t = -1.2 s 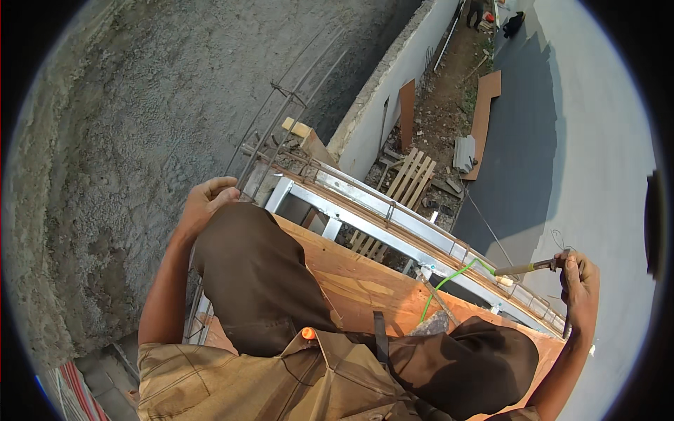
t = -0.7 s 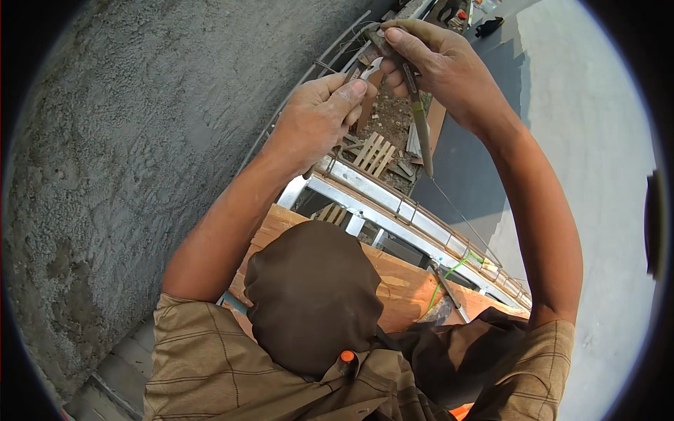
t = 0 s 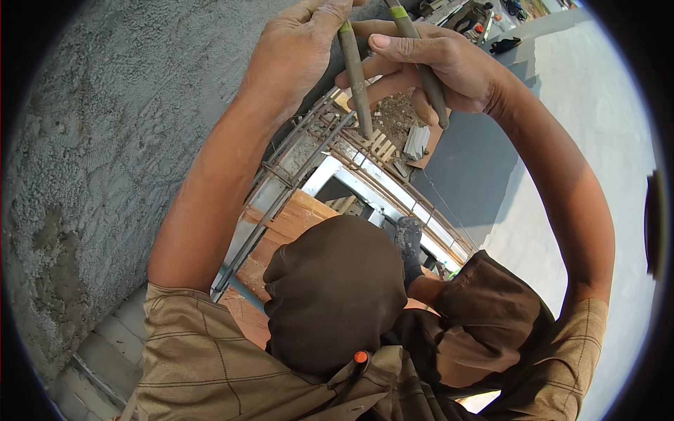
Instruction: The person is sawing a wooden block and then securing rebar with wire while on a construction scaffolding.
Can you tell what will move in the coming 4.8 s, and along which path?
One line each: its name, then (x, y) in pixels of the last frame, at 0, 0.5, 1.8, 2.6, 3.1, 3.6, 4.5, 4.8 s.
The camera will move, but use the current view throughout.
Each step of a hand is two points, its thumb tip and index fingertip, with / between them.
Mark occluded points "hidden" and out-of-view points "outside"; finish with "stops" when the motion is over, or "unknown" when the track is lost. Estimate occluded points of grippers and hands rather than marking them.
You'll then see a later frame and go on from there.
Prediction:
metal pincers with green-taped handles: (377, 37) (334, 52) (426, 121) (404, 106) (399, 108) (385, 125) (383, 131) (388, 133)
long gray steel rebar cage: (290, 168) (290, 168) (319, 153) (320, 142) stops
left hand: outside/(355, 6) outside (315, 141)/(299, 96) (311, 143)/(296, 98) (308, 143)/(296, 96) (315, 140)/(298, 96) stops
right hand: (369, 35)/(343, 35) (338, 48)/(302, 35) (433, 137)/(416, 109) (407, 127)/(401, 98) (404, 117)/(402, 95) (388, 135)/(395, 116) (383, 147)/(383, 139) (386, 148)/(381, 143)

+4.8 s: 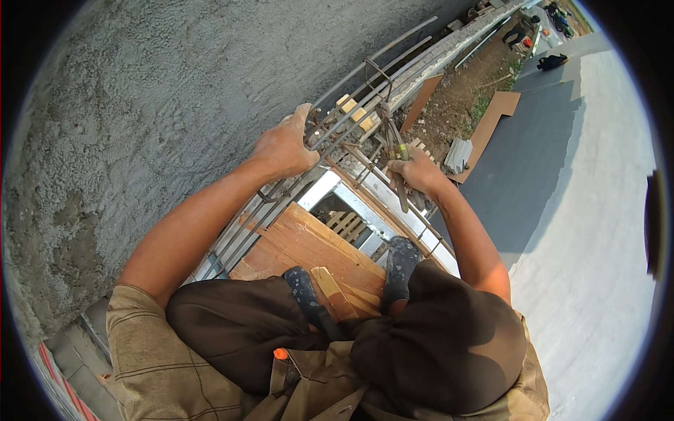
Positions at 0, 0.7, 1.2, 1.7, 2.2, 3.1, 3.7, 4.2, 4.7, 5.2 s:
metal pincers with green-taped handles: (398, 149) (441, 85) (443, 96) (411, 134) (461, 105) (388, 8) outside (427, 53) (436, 76) (467, 112)
long gray steel rebar cage: (307, 160) (313, 154) (313, 155) (312, 155) (313, 154) (323, 144) (325, 147) (325, 149) (320, 150) (317, 154)
left hand: (311, 154)/(301, 105) (312, 154)/(305, 106) (313, 153)/(306, 105) (312, 155)/(305, 107) (314, 153)/(306, 105) (321, 154)/(315, 107) (323, 152)/(316, 109) (325, 158)/(320, 110) (324, 158)/(319, 109) (317, 158)/(312, 106)
right hand: (394, 166)/(390, 160) (468, 95)/(431, 61) (458, 109)/(452, 95) (397, 139)/(401, 148) (465, 115)/(448, 90) (397, 13)/(375, 11) (392, 26)/(386, 15) (448, 60)/(449, 56) (440, 85)/(444, 80) (459, 121)/(457, 117)

